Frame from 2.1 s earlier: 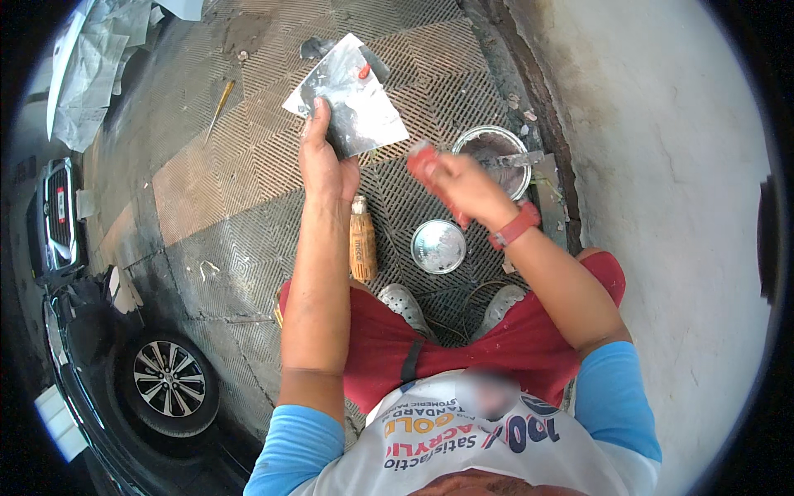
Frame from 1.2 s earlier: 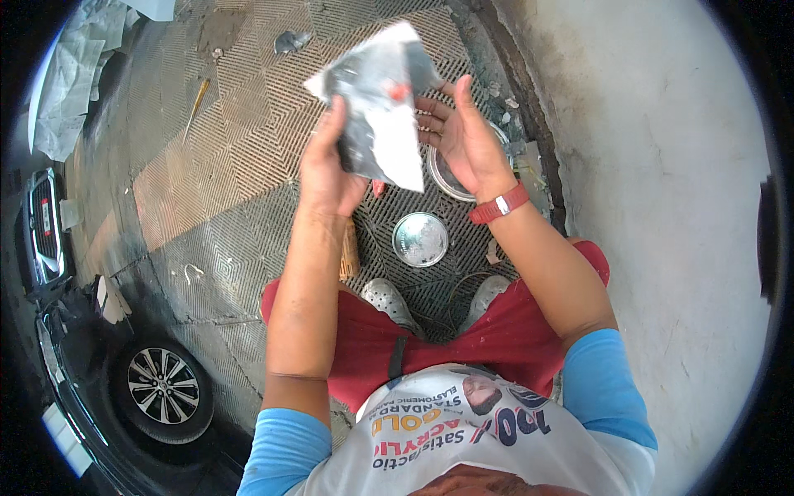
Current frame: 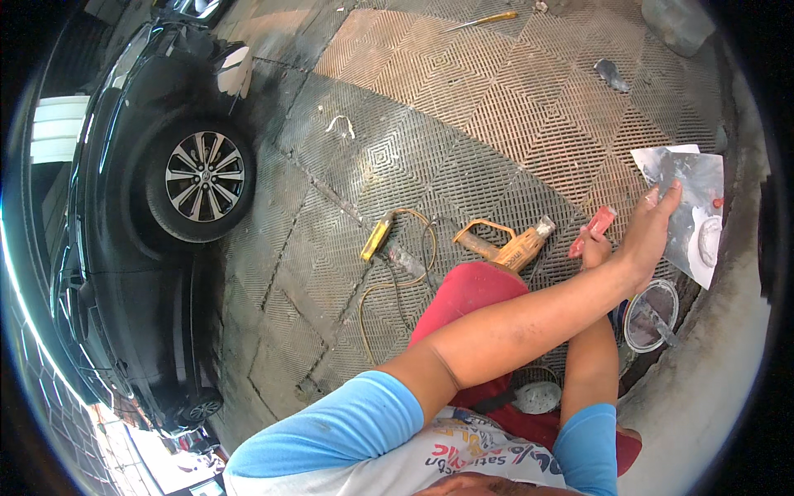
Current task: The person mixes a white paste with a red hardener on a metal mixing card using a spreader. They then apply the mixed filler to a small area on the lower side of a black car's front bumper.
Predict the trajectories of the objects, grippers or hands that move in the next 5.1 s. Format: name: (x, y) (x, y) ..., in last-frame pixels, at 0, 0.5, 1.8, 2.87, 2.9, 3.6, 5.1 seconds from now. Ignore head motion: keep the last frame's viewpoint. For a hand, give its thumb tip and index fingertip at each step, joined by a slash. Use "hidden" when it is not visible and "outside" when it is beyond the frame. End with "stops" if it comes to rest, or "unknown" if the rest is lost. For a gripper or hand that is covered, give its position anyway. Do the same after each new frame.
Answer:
metal mixing card with white paste: (689, 211) (679, 200) (675, 269) (667, 283) (667, 279) (664, 243) hidden
flat metal spreader: (650, 162) (639, 155) (683, 212) (688, 224) (688, 221) (703, 216) hidden
red hardener tube: (593, 231) (705, 288) (706, 297) (693, 305) (695, 303) hidden hidden
left hand: (673, 183)/(676, 187) (668, 172)/(677, 174) (683, 243)/(679, 243) (680, 249)/(677, 252) (678, 245)/(677, 248) (654, 209)/(670, 217) unknown
right hand: (587, 228)/(594, 229) (704, 277)/(704, 259) (704, 291)/(695, 288) (698, 304)/(697, 308) (699, 301)/(697, 304) (649, 260)/(627, 240) unknown

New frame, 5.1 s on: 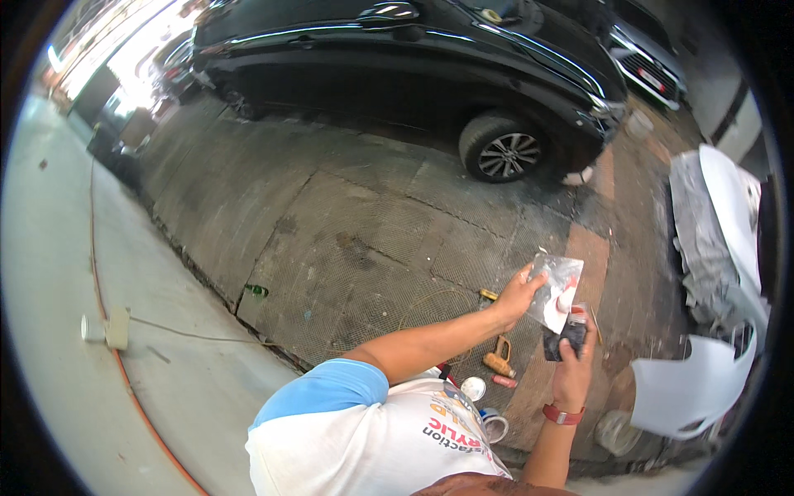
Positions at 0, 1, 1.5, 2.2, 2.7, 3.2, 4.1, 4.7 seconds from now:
metal mixing card with white paste: (555, 290) (490, 201) (579, 206) (609, 189) (607, 183) (605, 225) (554, 194) (564, 200)
flat metal spreader: (564, 336) (525, 226) (598, 221) (623, 218) (631, 203) (627, 218) (594, 182) hidden
left hand: (543, 277)/(548, 270) (479, 194)/(476, 188) (572, 195)/(567, 193) (604, 179)/(601, 182) (604, 169)/(594, 178) (602, 219)/(602, 223) (551, 189)/(552, 189) (562, 194)/(561, 195)
right hand: (571, 343)/(590, 315) (528, 247)/(510, 226) (604, 229)/(599, 207) (628, 215)/(626, 214) (637, 202)/(634, 202) (632, 219)/(629, 218) (595, 184)/(594, 181) (590, 183)/(590, 180)

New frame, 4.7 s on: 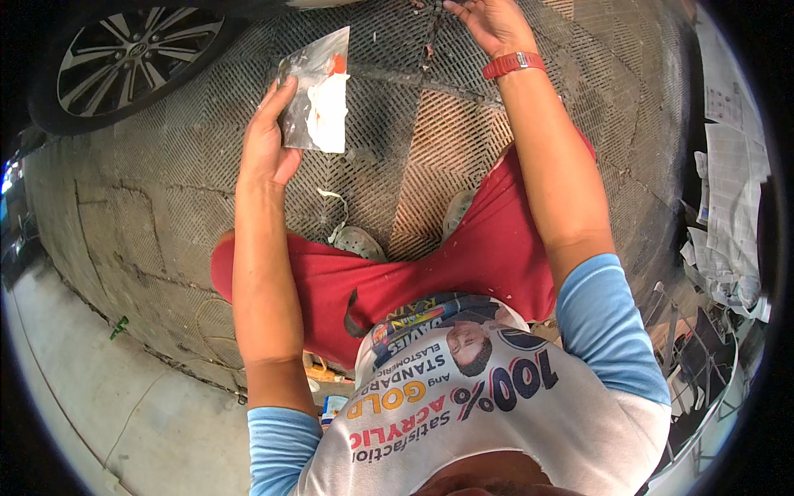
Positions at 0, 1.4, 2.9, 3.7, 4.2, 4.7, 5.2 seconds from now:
metal mixing card with white paste: (314, 94) (304, 94) (301, 96) (308, 91) (298, 97) (333, 90) (529, 181)
flat metal spreader: hidden hidden hidden hidden hidden (488, 16) (575, 261)
left hand: (287, 83)/(302, 76) (274, 86)/(289, 79) (271, 85)/(284, 78) (279, 84)/(292, 75) (268, 90)/(281, 79) (309, 74)/(324, 63) (521, 136)/(546, 138)
right hand: outside outside outside outside outside (494, 18)/outside (595, 260)/(604, 234)

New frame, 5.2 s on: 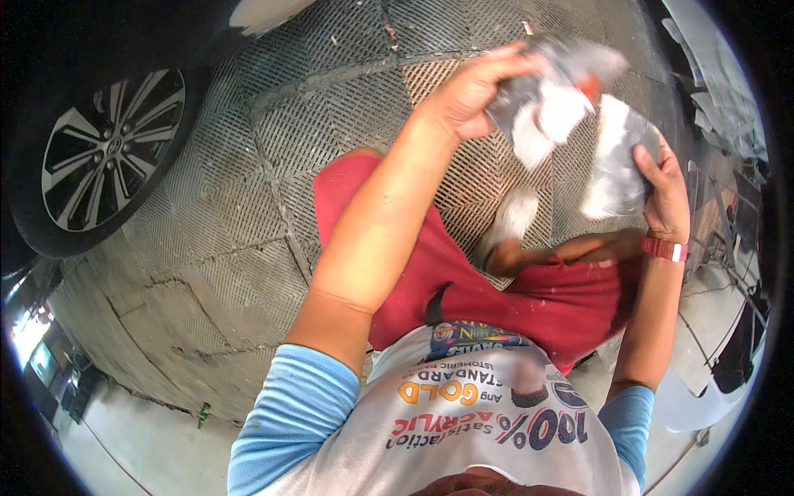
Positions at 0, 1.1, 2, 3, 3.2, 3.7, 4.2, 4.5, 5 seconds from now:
metal mixing card with white paste: (550, 97) (445, 194) (409, 185) (456, 152) (393, 181) (407, 236) (211, 375) (163, 401) (91, 298)
flat metal spreader: (620, 159) (518, 154) (550, 209) (558, 155) (538, 179) (501, 164) (436, 4) hidden hidden
left hand: (524, 58)/(544, 52) (426, 182)/(421, 158) (410, 196)/(392, 163) (459, 170)/(415, 131) (385, 191)/(354, 162) (402, 258)/(386, 224) (208, 421)/(154, 211) (177, 429)/(142, 274) (165, 400)/(137, 295)
right hand: (637, 149)/(632, 122) (525, 186)/(521, 153) (554, 258)/(545, 261) (554, 196)/(544, 177) (535, 232)/(520, 222) (516, 183)/(505, 150) (477, 0)/outside outside outside

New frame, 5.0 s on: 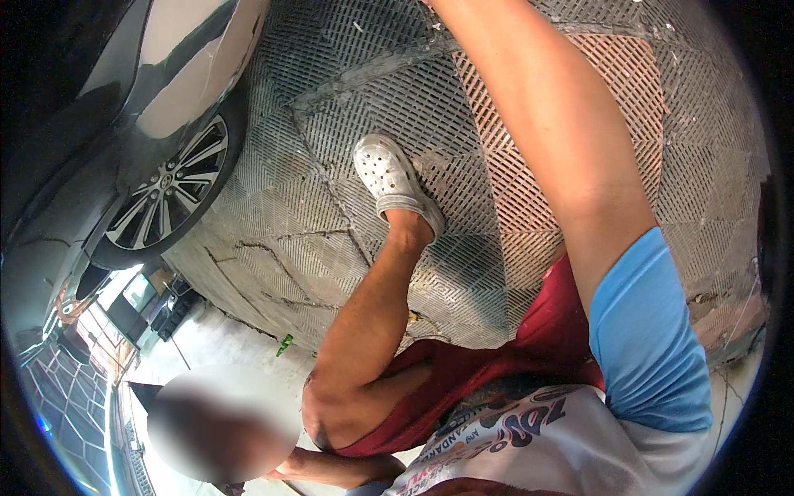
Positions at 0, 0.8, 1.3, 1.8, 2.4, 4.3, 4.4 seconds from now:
metal mixing card with white paste: (155, 403) (147, 408) (149, 404) (153, 419) (148, 417) (153, 432) (153, 431)
left hand: (192, 439)/(176, 396) (190, 446)/(169, 393) (193, 439)/(178, 417) (189, 457)/(168, 399) (185, 458)/(165, 400) (196, 470)/(173, 414) (196, 470)/(172, 413)
right hand: outside outside outside outside outside (270, 3)/outside (271, 4)/outside

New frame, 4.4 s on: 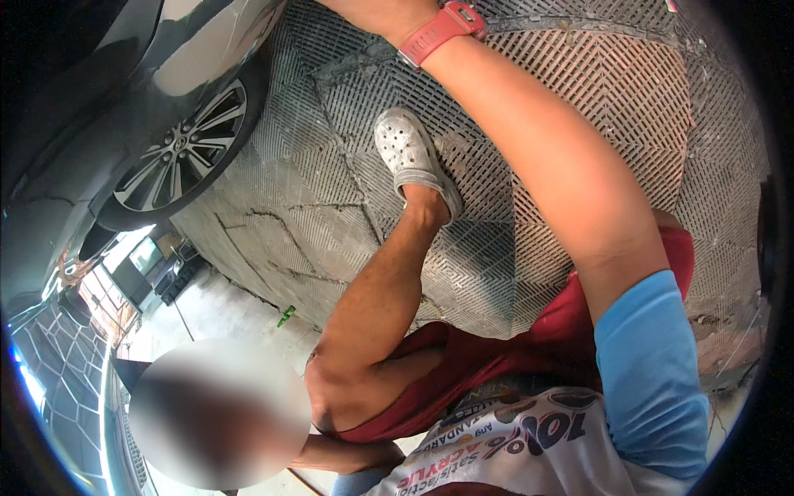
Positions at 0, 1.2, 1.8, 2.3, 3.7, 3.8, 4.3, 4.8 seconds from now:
metal mixing card with white paste: (139, 384) (192, 426) (189, 425) (238, 366) (339, 239) (333, 239) (357, 247) (314, 237)
flat metal spreader: hidden hidden (324, 74) (501, 98) (412, 336) (365, 344) (348, 276) (341, 343)
left hand: (178, 428)/(161, 366) (188, 435)/(173, 373) (180, 436)/(167, 370) (215, 389)/(213, 349) (308, 237)/(313, 201) (302, 238)/(307, 204) (316, 237)/(311, 200) (305, 253)/(300, 225)
right hand: outside (303, 5)/outside (339, 70)/(338, 54) (502, 75)/(493, 41) (460, 363)/(373, 312) (409, 369)/(342, 317) (415, 327)/(345, 280) (398, 353)/(330, 355)

